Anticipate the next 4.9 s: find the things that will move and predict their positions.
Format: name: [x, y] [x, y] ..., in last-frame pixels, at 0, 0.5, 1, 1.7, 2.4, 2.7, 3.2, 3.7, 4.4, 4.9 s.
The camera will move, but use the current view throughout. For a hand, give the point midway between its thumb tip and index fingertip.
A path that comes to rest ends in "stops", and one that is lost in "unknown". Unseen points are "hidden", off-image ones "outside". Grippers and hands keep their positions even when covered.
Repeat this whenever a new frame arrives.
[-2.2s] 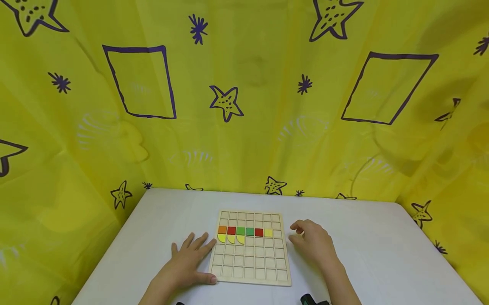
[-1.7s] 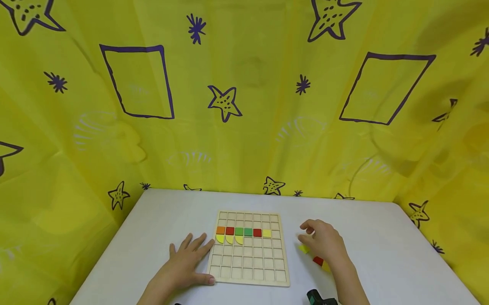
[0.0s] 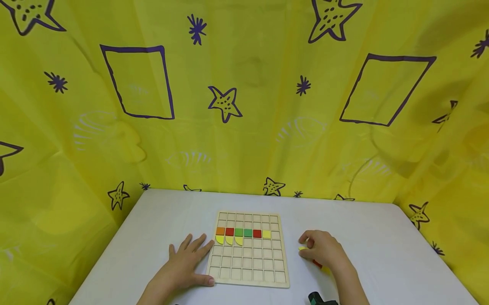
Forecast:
yellow quarter-circle tile: [303, 249] [302, 248] [300, 246] [297, 242] [293, 239] [291, 241] [282, 243] [279, 244] [259, 239] [250, 238]
right hand: [304, 249] [303, 250] [301, 248] [301, 244] [295, 241] [291, 243] [284, 246] [281, 247] [261, 242] [252, 242]

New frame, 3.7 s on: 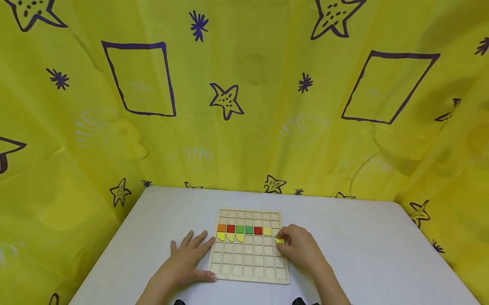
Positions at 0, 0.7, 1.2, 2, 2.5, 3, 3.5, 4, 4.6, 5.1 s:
yellow quarter-circle tile: [280, 241] [260, 236] [251, 236] stops
right hand: [281, 244] [262, 239] [253, 239] [251, 240] [251, 237] [252, 238] [269, 239] [293, 245] [315, 256] [320, 264]

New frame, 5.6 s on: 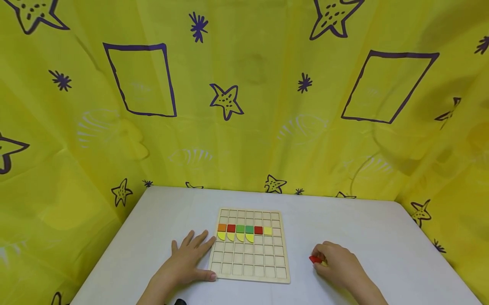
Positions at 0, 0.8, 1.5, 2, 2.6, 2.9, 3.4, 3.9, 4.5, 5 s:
red quarter-circle tile: [316, 259] [296, 241] [274, 222] [273, 227] [271, 227] [269, 229] stops
right hand: [317, 264] [296, 241] [274, 224] [274, 228] [274, 229] [273, 231] [269, 230] stops

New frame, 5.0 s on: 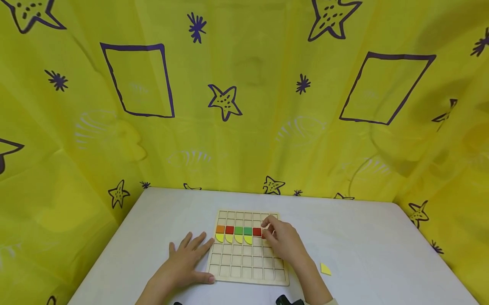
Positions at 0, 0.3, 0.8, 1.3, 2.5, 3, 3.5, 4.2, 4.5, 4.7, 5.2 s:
red quarter-circle tile: [264, 230] [264, 231] [263, 234] [262, 237] [254, 243] [253, 243] [255, 243] stops
right hand: [266, 231] [264, 234] [264, 237] [263, 240] [255, 247] [255, 246] [258, 245] stops

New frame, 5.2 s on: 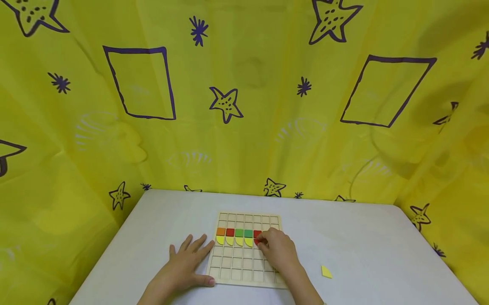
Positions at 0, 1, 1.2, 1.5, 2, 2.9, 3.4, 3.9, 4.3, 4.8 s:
yellow quarter-circle tile: [326, 272] [326, 272] [326, 272] [326, 272] [326, 272] [326, 272] [326, 271] [324, 271] [321, 270] [307, 256]
right hand: [260, 244] [268, 237] [278, 234] [295, 239] [316, 256] [327, 271] [326, 276] [325, 276] [322, 274] [311, 259]

